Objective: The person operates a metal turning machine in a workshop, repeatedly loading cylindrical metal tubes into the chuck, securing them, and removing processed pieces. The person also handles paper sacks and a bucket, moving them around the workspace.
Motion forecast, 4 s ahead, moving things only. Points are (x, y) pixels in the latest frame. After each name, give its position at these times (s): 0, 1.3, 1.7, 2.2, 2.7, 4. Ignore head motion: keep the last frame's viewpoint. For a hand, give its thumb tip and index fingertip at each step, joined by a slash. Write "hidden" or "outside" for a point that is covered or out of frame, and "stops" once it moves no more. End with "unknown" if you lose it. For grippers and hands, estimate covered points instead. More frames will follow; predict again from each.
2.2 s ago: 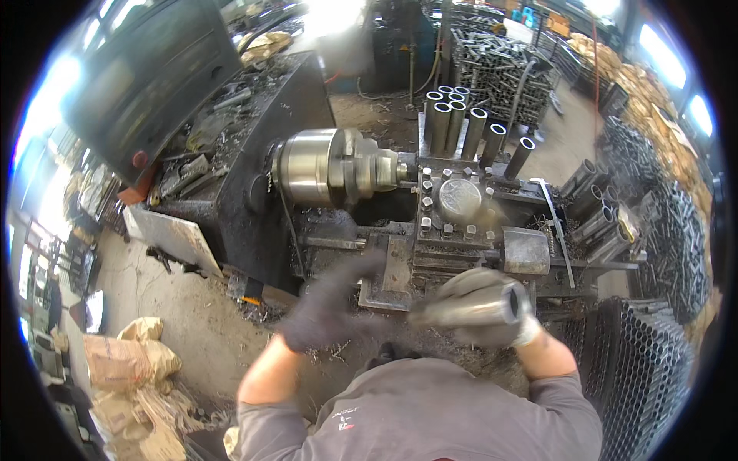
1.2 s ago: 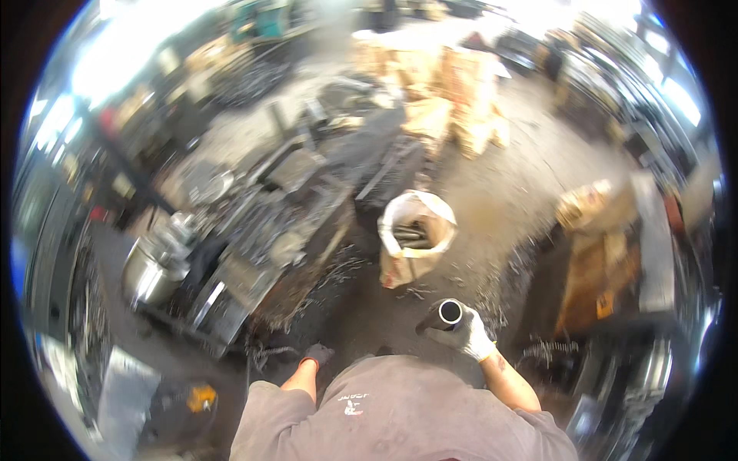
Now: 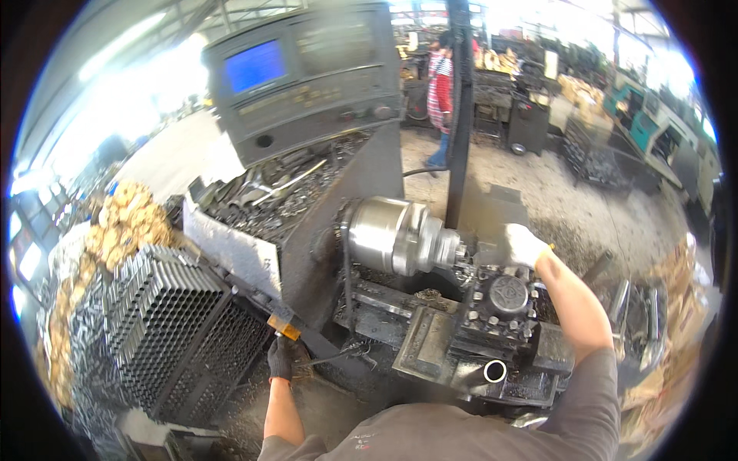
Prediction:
machined steel tube: (460, 251) (460, 251) (460, 251) (460, 251) hidden (492, 252)
left hand: (281, 335)/(289, 337) (325, 359)/(321, 357) (319, 371)/(320, 371) (359, 345)/(355, 335) (460, 270)/(468, 241) (295, 350)/(297, 347)
right hand: (482, 257)/(486, 243) (468, 273)/(464, 271) (489, 236)/(485, 240) (525, 232)/(528, 230) (471, 263)/(468, 260) (516, 269)/(517, 259)

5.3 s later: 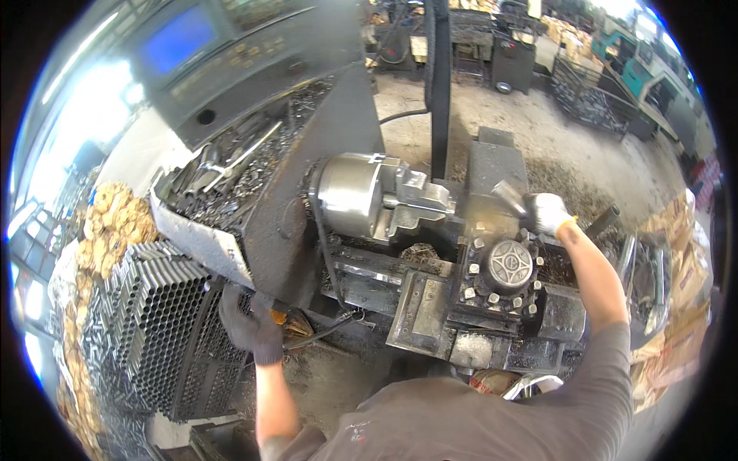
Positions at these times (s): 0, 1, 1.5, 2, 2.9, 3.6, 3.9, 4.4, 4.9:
machined steel tube: (515, 202) (467, 374) (479, 371) (509, 383) outside outside outside outside outside
steel plug gauge: hidden (628, 303) (595, 279) (525, 444) outside outside outside outside outside
left hand: (257, 296)/(232, 286) (462, 388)/(477, 340) (478, 382)/(485, 370) (519, 369)/(520, 378) outside outside outside outside outside
right hand: (526, 220)/(528, 207) (473, 395)/(477, 369) (594, 278)/(598, 288) (507, 436)/(518, 431) outside outside outside outside outside

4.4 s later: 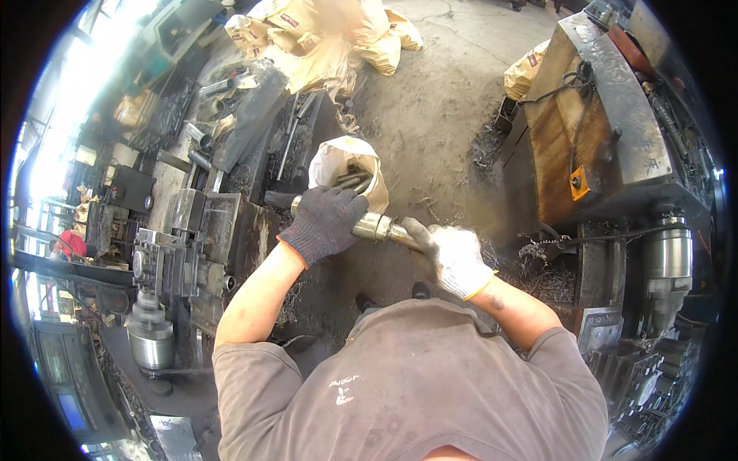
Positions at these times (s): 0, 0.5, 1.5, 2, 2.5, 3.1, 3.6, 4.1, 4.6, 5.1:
machined steel tube: (340, 219) (343, 215) (197, 281) (199, 281) (199, 281) hidden hidden hidden hidden hidden
steel plug gauge: (406, 236) (403, 241) (292, 175) (195, 161) (198, 167) stops
paper sack of tubes with red lettering: (348, 173) (348, 173) (348, 173) (348, 173) (348, 173) (353, 185) (348, 176) (355, 185) (349, 187) (341, 203)
metal hoop sack stand: hidden hidden hidden hidden hidden hidden (361, 198) (327, 89) (405, 43) (438, 62)
left hand: (362, 223)/(356, 210) (359, 220)/(359, 214) (206, 271)/(197, 275) (247, 310)/(233, 321) (321, 217)/(316, 222) (311, 203)/(312, 208) (324, 212)/(322, 222) (328, 219)/(324, 227) (313, 190)/(308, 202) (290, 209)/(291, 217)
right hand: (424, 254)/(410, 221) (414, 259)/(406, 231) (297, 181)/(307, 169) (200, 173)/(203, 166) (302, 143)/(306, 135) (391, 203)/(401, 210) (384, 176)/(387, 179) (344, 79)/(346, 77) (456, 15)/(443, 14) (482, 31)/(479, 32)

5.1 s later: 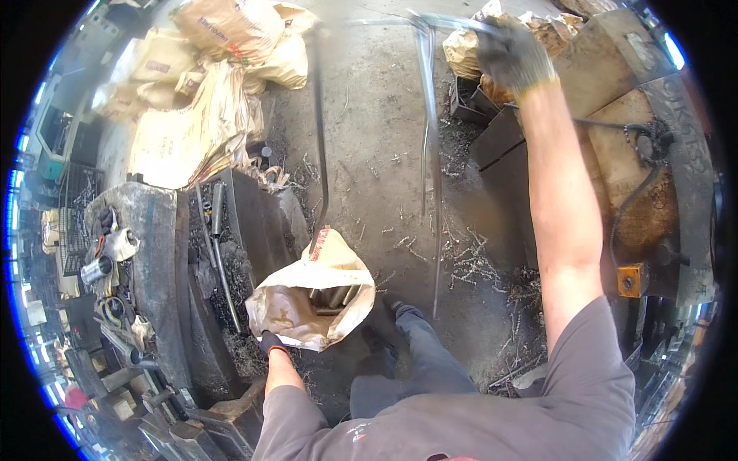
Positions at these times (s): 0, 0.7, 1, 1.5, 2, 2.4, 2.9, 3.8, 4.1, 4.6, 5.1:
paper sack of tubes with red lettering: (314, 294) (315, 298) (317, 296) (321, 280) (318, 243) (311, 96) outside outside outside outside (153, 29)
metal hoop sack stand: (404, 92) (485, 193) (476, 196) stops
left hand: (262, 327)/(268, 332) (265, 324)/(258, 329) (268, 325)/(263, 326) (319, 291)/(319, 282) (277, 261)/(282, 261) (259, 126)/(262, 126) outside outside outside outside (153, 32)/(155, 34)
right hand: (482, 30)/(477, 30) (511, 220)/(510, 224) (426, 290)/(437, 258) (349, 298)/(350, 295) (359, 248)/(358, 250) (361, 107)/(365, 116) outside outside outside outside (165, 15)/(166, 16)

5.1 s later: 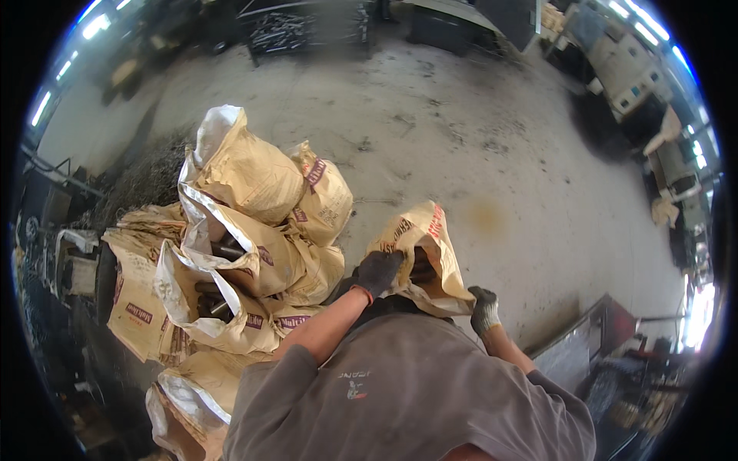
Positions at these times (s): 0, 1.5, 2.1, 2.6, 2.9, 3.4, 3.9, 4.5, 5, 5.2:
empty paper sack with purple labels: (136, 294) (136, 294) (136, 294) (136, 294) (135, 286) (127, 282) (133, 273) (65, 371) (69, 364) (67, 350)
left hand: (398, 259)/(393, 259) outside outside outside outside (141, 424)/(144, 423) (146, 426)/(149, 425) (76, 392)/(79, 390) (67, 377)/(71, 379) (70, 357)/(75, 359)
right hand: (471, 287)/(466, 287) (306, 415)/(307, 409) (219, 434)/(222, 432) (132, 352)/(135, 346) (137, 317)/(140, 314) (130, 311)/(133, 309) (136, 308)/(141, 306) (75, 389)/(77, 388) (63, 337)/(65, 332) (63, 342)/(61, 335)

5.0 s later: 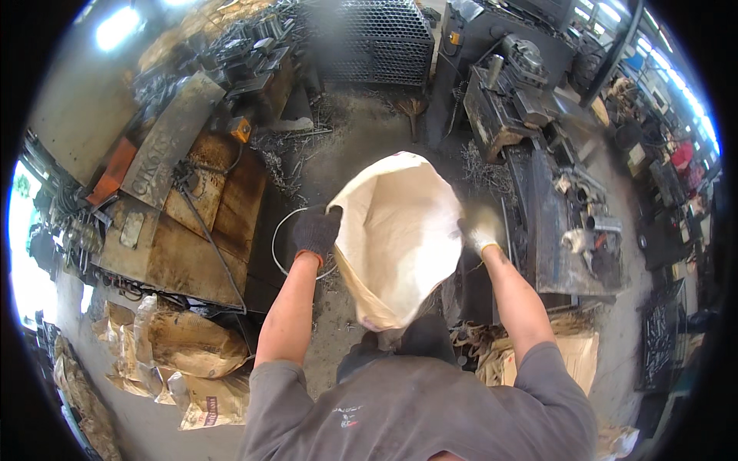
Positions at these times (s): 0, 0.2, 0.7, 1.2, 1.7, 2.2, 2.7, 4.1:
empty paper sack with purple labels: (395, 236) (409, 208) (357, 215) (320, 248) (316, 253) (329, 237) (314, 231) (336, 237)
left hand: (343, 210)/(335, 215) (394, 214)/(386, 223) (373, 206)/(379, 218) (318, 261)/(319, 265) (293, 291)/(305, 302) (318, 274)/(332, 275) (291, 250)/(295, 261) (348, 259)/(347, 261)
right hand: (458, 220)/(465, 225) (421, 187)/(426, 173) (339, 196)/(343, 193) (290, 237)/(295, 235) (277, 244)/(277, 240) (291, 232)/(293, 227) (313, 215)/(317, 221) (333, 187)/(329, 193)

